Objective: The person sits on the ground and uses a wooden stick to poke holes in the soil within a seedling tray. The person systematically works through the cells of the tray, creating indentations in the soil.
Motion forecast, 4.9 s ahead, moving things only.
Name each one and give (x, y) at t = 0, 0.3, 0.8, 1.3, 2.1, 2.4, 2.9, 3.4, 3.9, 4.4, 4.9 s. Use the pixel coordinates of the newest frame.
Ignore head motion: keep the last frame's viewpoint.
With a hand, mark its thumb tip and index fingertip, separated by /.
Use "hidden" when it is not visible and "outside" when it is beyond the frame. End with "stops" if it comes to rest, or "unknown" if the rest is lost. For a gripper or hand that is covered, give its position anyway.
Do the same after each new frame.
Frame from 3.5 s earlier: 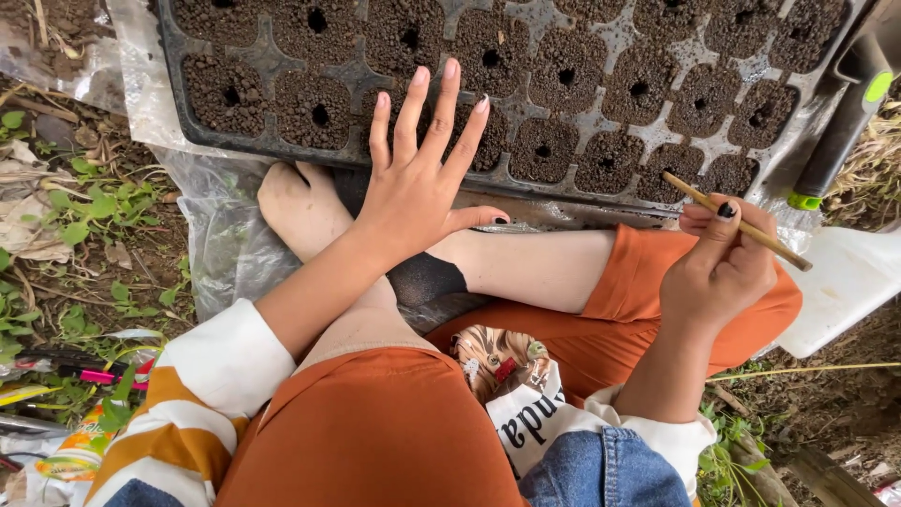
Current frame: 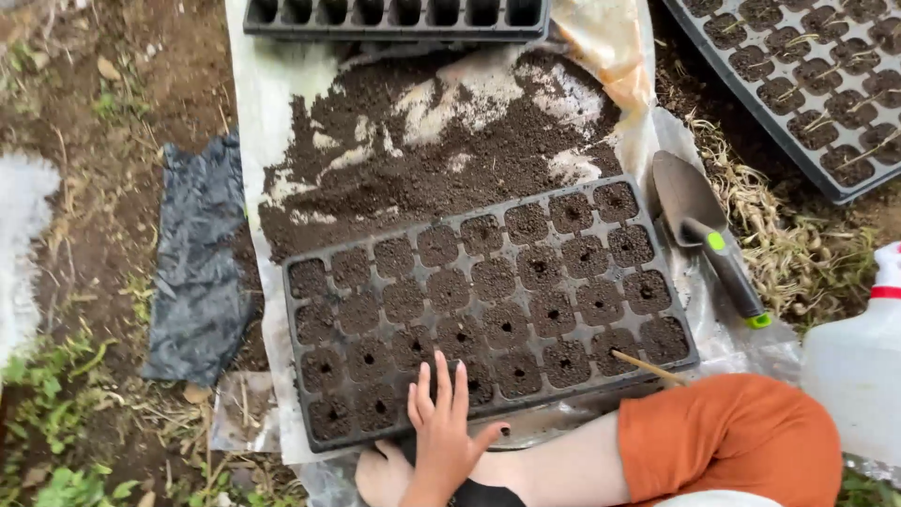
thin wooden stick: (649, 368) (649, 368) (649, 368) (649, 368) (654, 371) (653, 374) (657, 373) (663, 369) (664, 370) (744, 399) (772, 400)
right hand: outside/(564, 499) (571, 486)/(577, 467) (653, 388)/(668, 355) (720, 412)/(755, 409) (656, 358)/(670, 387) (646, 361)/(687, 416) (660, 374)/(661, 368) (675, 366)/(667, 366) (671, 367)/(675, 372) (790, 396)/(773, 398) (829, 408)/(808, 408)

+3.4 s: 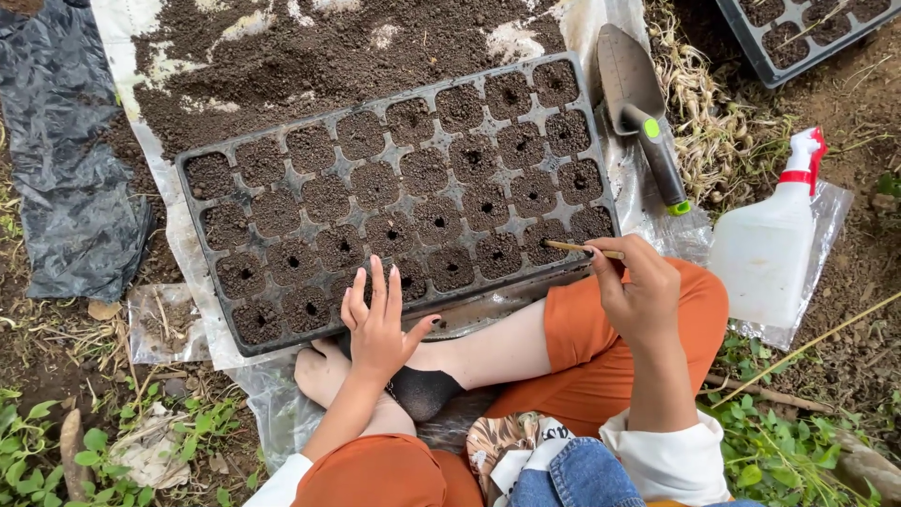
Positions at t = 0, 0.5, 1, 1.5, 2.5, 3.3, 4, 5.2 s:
thin wooden stick: (586, 249) (587, 251) (655, 270) (679, 270) (618, 236) (628, 233) (627, 240) (638, 243)
right hand: (597, 246)/(590, 246) (594, 247)/(597, 251) (695, 263)/(679, 267) (726, 272)/(708, 274) (638, 228)/(626, 243) (651, 225)/(635, 240) (637, 235)/(635, 235) (637, 240)/(648, 242)

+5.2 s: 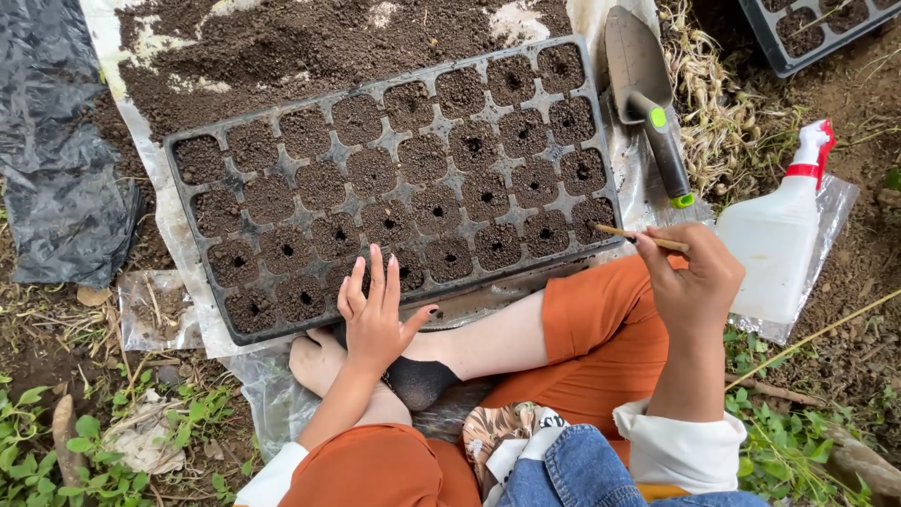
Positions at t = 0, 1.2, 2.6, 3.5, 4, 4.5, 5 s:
thin wooden stick: (642, 238) (447, 130) (425, 136) (429, 138) (435, 133) (448, 110) (413, 82)
right hand: (641, 234)/(652, 237) (459, 114)/(452, 125) (428, 128)/(418, 139) (428, 136)/(422, 134) (434, 130)/(434, 138) (454, 89)/(445, 106) (427, 86)/(410, 82)

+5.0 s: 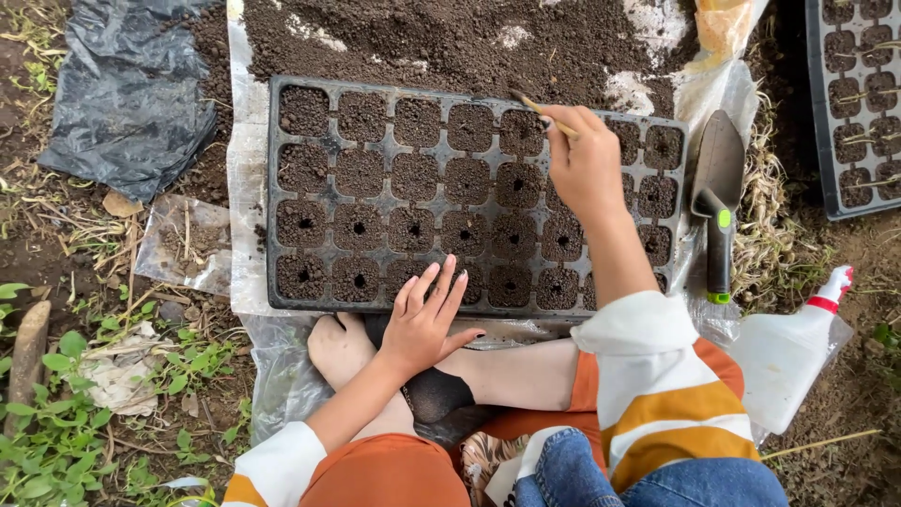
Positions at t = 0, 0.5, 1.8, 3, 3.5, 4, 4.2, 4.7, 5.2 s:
thin wooden stick: (546, 115) (596, 82) (565, 112) (531, 125) (486, 111) (484, 115) (489, 106) (489, 110) (498, 103)
right hand: (557, 124)/(543, 115) (611, 92)/(597, 91) (584, 152)/(569, 131) (540, 111)/(525, 126) (484, 103)/(481, 122) (476, 114)/(475, 133) (486, 109)/(484, 123) (470, 98)/(502, 127) (491, 95)/(508, 120)

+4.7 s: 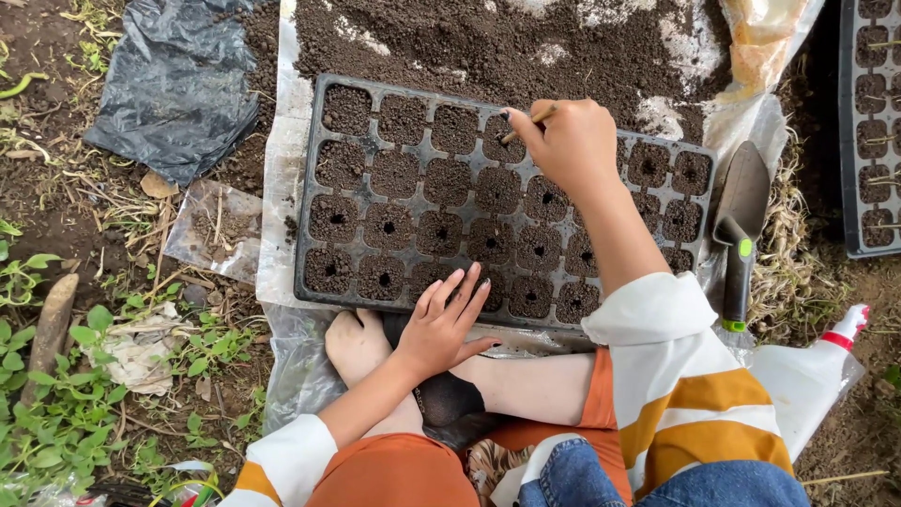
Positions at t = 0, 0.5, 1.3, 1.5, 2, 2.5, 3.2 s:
thin wooden stick: (528, 124) (539, 117) (511, 103) (480, 112) (474, 117) (470, 113) (475, 118)
right hand: (511, 111)/(539, 140) (533, 109)/(547, 135) (504, 98)/(501, 122) (478, 113)/(482, 136) (456, 99)/(474, 126) (458, 108)/(470, 126) (464, 105)/(481, 149)

